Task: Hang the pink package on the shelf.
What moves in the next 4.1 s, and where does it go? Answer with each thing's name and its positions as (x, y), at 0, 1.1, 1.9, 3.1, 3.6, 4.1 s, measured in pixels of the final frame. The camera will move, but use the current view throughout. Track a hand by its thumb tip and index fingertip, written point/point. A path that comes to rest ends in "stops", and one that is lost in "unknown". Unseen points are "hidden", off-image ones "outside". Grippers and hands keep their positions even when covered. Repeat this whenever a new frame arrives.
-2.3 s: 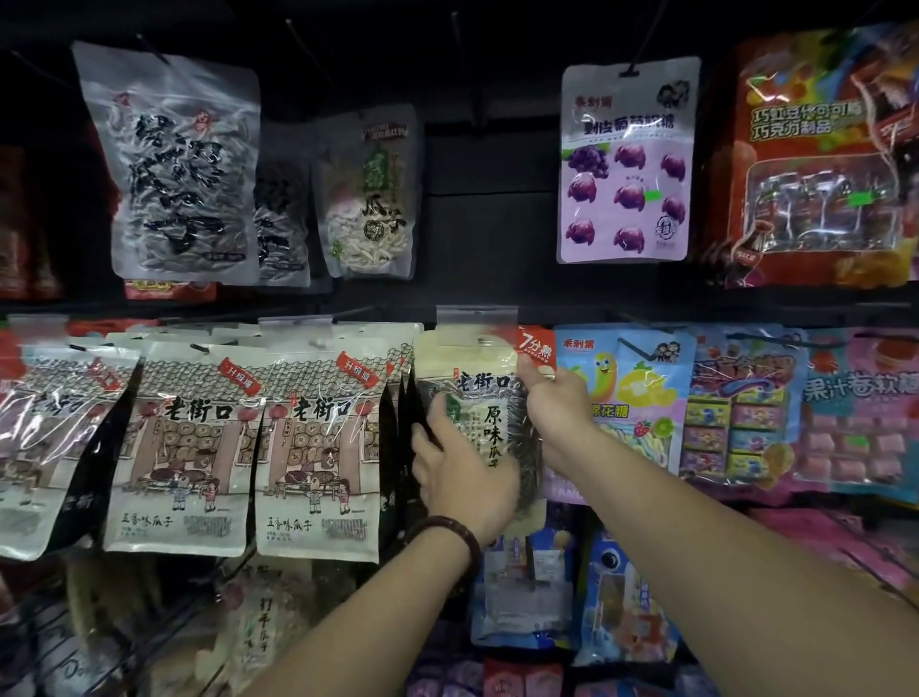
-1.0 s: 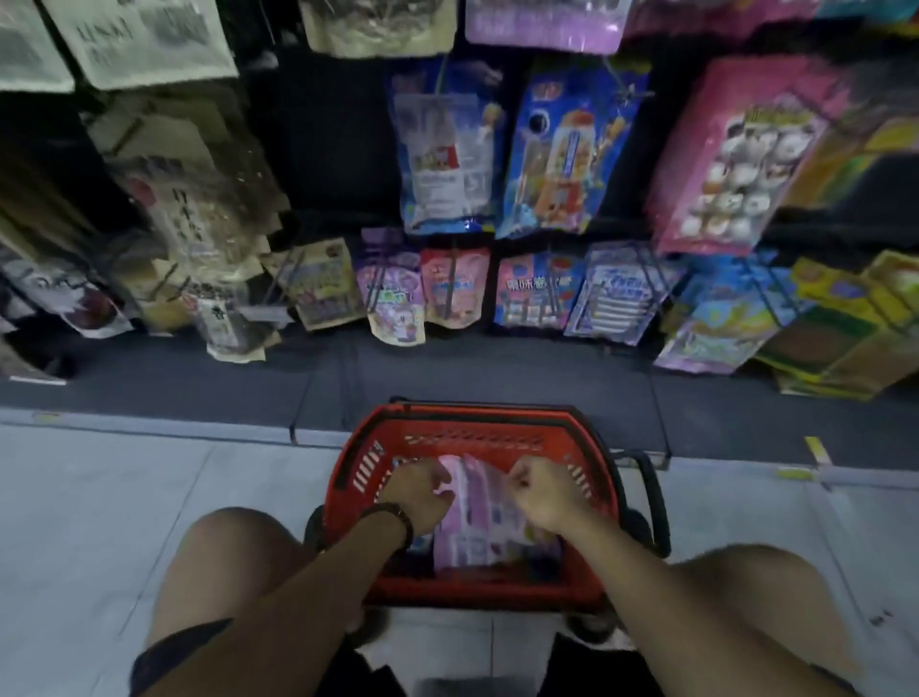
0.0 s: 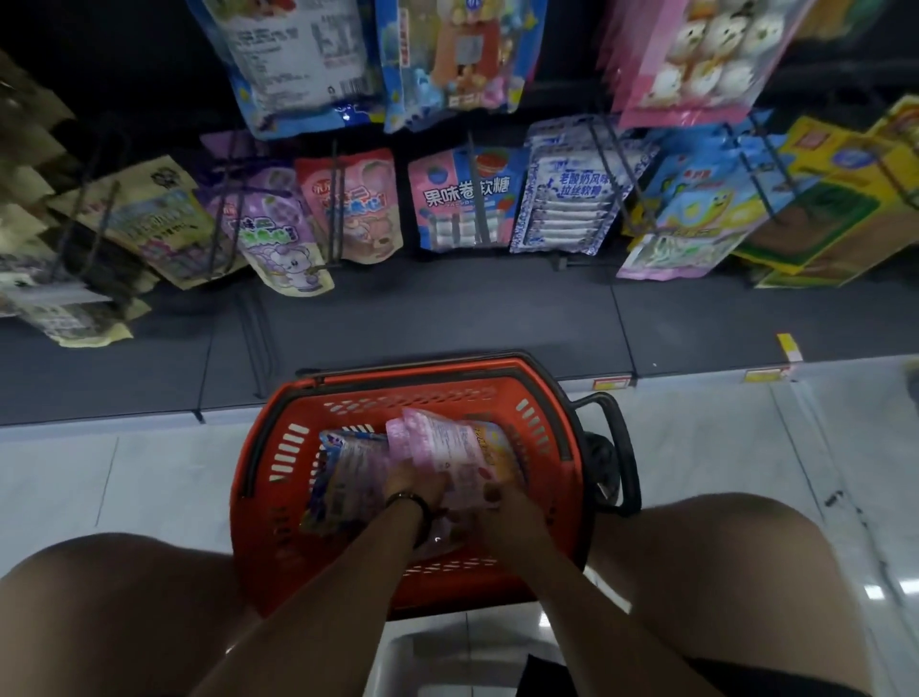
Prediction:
pink and blue marshmallow package: (452, 460) (395, 451) (283, 355) hidden hidden hidden
left hand: (453, 477)/(429, 473) (338, 489)/(343, 465) (190, 299)/(246, 291) unknown
right hand: (471, 510)/(471, 503) (454, 419)/(445, 431) (325, 374)/(316, 325) unknown

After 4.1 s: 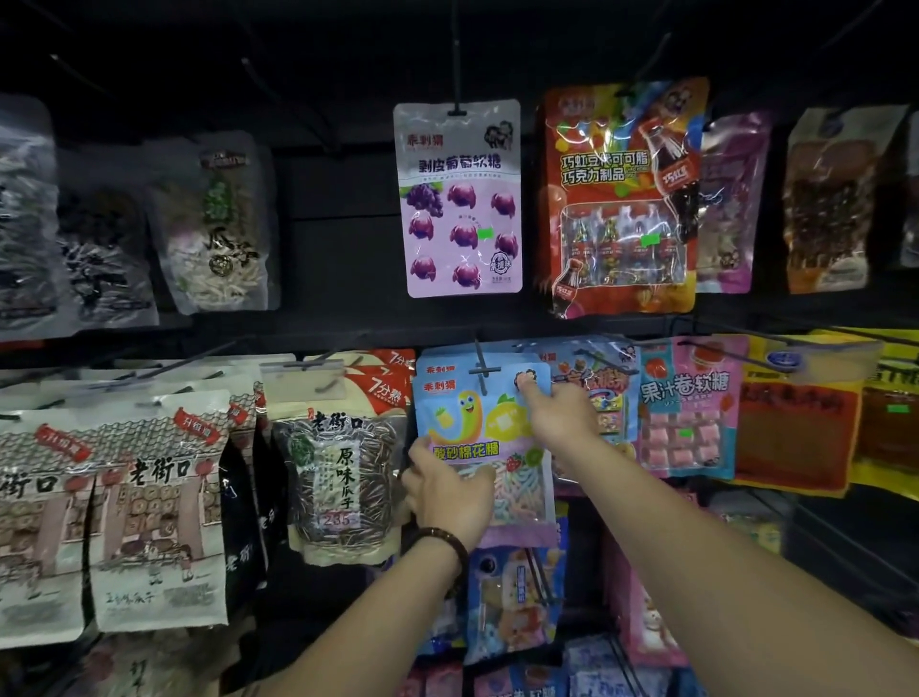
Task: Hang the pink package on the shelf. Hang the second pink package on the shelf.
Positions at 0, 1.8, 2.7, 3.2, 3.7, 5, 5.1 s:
pink and blue marshmallow package: (488, 453) hidden (485, 434) stops
left hand: (487, 467)/(428, 441) outside outside outside outside (446, 671)/(428, 636) (453, 594)/(437, 572)
right hand: (526, 371)/(545, 411) outside outside outside outside (544, 626)/(534, 622) (544, 560)/(540, 591)

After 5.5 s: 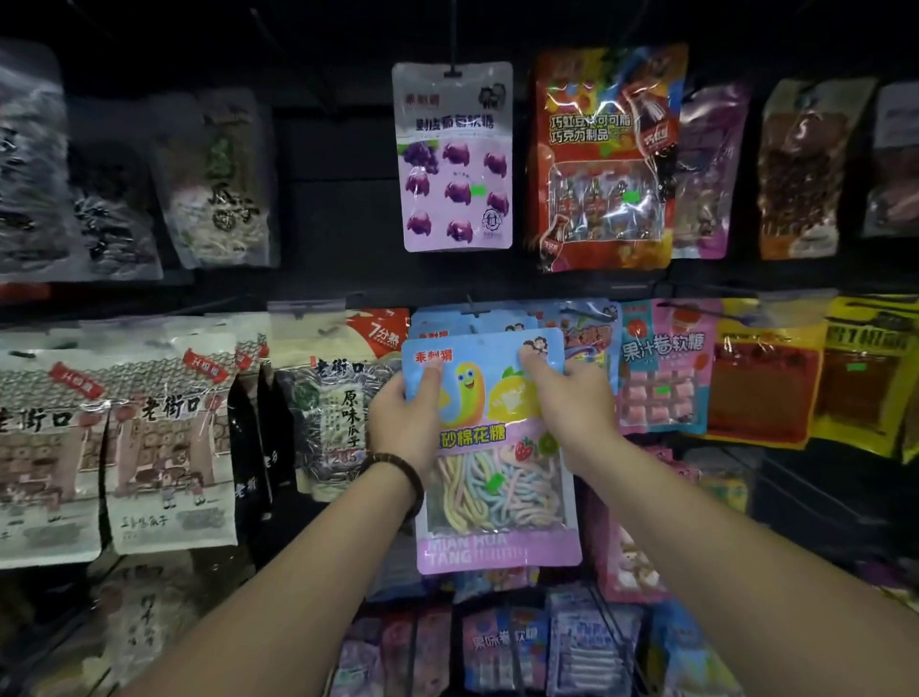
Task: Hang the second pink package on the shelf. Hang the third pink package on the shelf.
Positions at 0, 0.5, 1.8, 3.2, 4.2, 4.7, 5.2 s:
pink and blue marshmallow package: (491, 450) (485, 438) (480, 414) hidden (480, 371) stops
left hand: (436, 361)/(448, 373) (430, 347)/(438, 365) (444, 411)/(409, 391) outside outside outside outside
right hand: (527, 348)/(562, 388) (519, 336)/(545, 374) (519, 398)/(558, 389) outside outside outside outside

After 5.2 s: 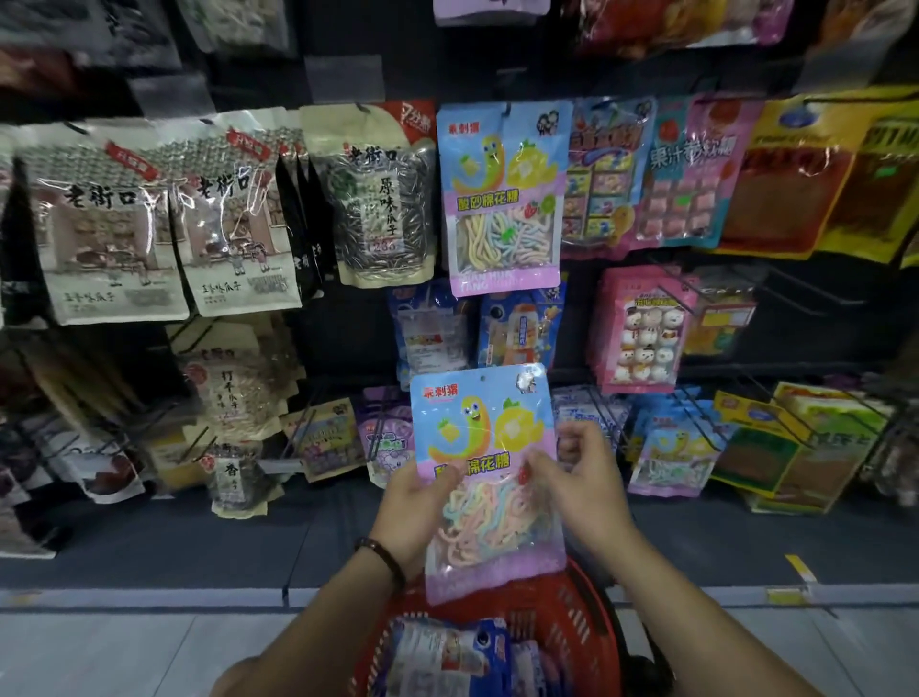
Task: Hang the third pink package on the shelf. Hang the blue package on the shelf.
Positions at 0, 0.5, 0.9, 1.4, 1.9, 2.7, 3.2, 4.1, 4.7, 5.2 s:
pink and blue marshmallow package: (488, 481) (496, 420) (502, 298) (513, 236) (515, 240) (506, 217) (503, 207) stops
blue candy machine package: (448, 661) (448, 661) (448, 661) (448, 661) (448, 661) (448, 661) (448, 661) (452, 609) (475, 581) (473, 566)
left hand: (457, 461)/(463, 449) (454, 370)/(457, 367) (451, 222)/(457, 221) (467, 146)/(473, 153) (468, 154)/(475, 166) (466, 296)/(456, 278) (425, 566)/(424, 572) (441, 659)/(421, 658) (449, 657)/(432, 634) (459, 583)/(433, 585)
right hand: (530, 452)/(545, 434) (541, 367)/(533, 369) (549, 215)/(542, 226) (559, 124)/(571, 169) (558, 135)/(578, 162) (547, 264)/(562, 257) (500, 538)/(508, 550) (483, 692)/(491, 694) (515, 634)/(519, 613) (509, 572)/(510, 557)

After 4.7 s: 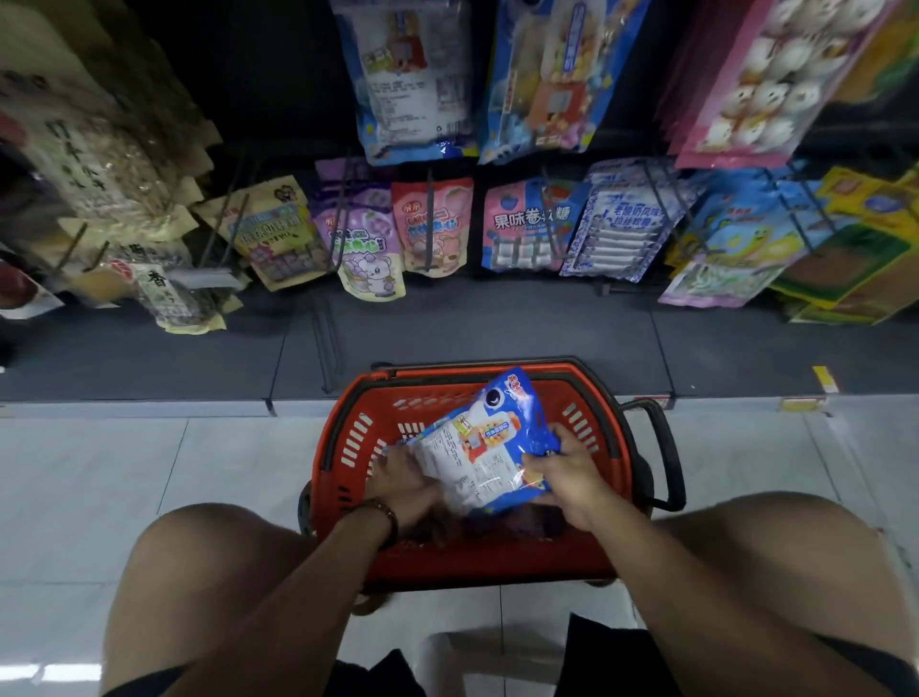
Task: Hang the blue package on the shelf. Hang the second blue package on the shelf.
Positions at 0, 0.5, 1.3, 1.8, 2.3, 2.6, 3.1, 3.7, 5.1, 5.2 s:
blue candy machine package: (482, 446) (481, 435) (473, 409) (520, 422) (616, 216) (640, 126) (626, 115) (594, 78) (584, 102) (584, 102)
blue candy machine package: hidden (459, 486) (459, 486) (459, 486) (459, 486) hidden hidden hidden (447, 465) (439, 459)
left hand: (447, 489)/(427, 464) (460, 445)/(425, 439) (460, 408)/(468, 398) (470, 359)/(478, 362) (554, 153)/(556, 146) (569, 85)/(577, 66) (564, 48)/(562, 55) (544, 20)/(533, 75) (419, 474)/(411, 471) (424, 472)/(414, 470)
right hand: (521, 466)/(527, 446) (529, 429)/(528, 406) (526, 422)/(537, 401) (587, 345)/(571, 350) (685, 149)/(659, 172) (712, 62)/(694, 107) (703, 45)/(679, 88) (615, 131)/(671, 84) (471, 484)/(487, 482) (467, 479)/(481, 476)

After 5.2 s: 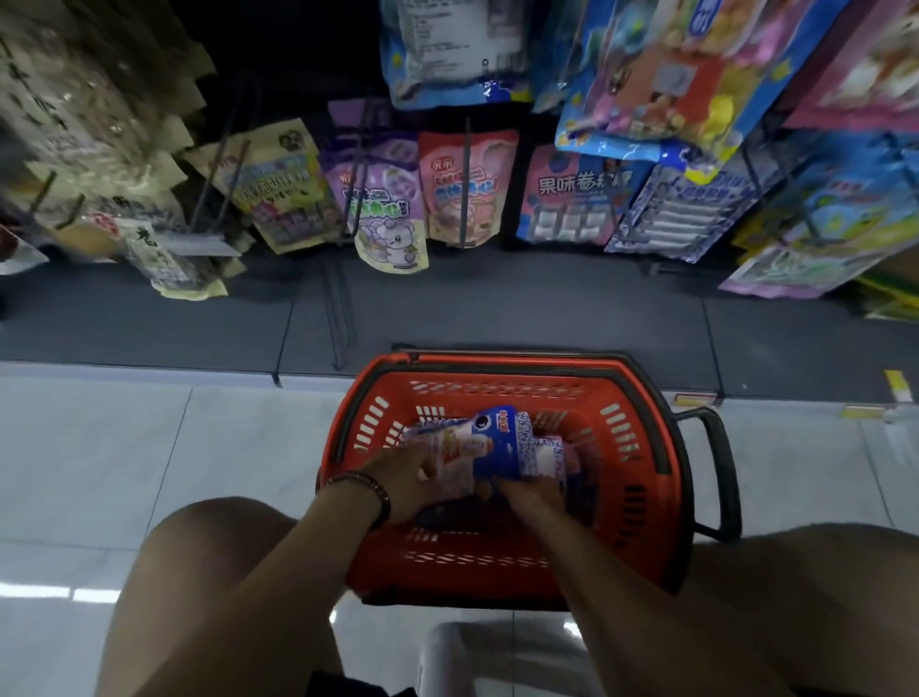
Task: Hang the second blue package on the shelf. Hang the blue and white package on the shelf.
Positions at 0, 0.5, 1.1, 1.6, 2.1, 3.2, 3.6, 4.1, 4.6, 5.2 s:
blue candy machine package: (459, 453) (477, 448) (527, 422) (570, 403) (566, 411) (739, 133) (768, 75) (773, 78) (732, 9) (726, 16)
left hand: (446, 481)/(434, 475) (441, 484)/(421, 441) (515, 487)/(502, 448) (578, 506)/(508, 460) (519, 445)/(537, 412) (715, 84)/(696, 49) (735, 35)/(713, 11) (711, 26)/(698, 2) outside (578, 200)/(555, 169)
right hand: (490, 481)/(504, 475) (535, 469)/(523, 460) (606, 451)/(598, 424) (630, 441)/(621, 410) (704, 400)/(750, 324) (892, 64)/(875, 51) outside outside/(876, 37) outside/(834, 7) (765, 177)/(776, 175)

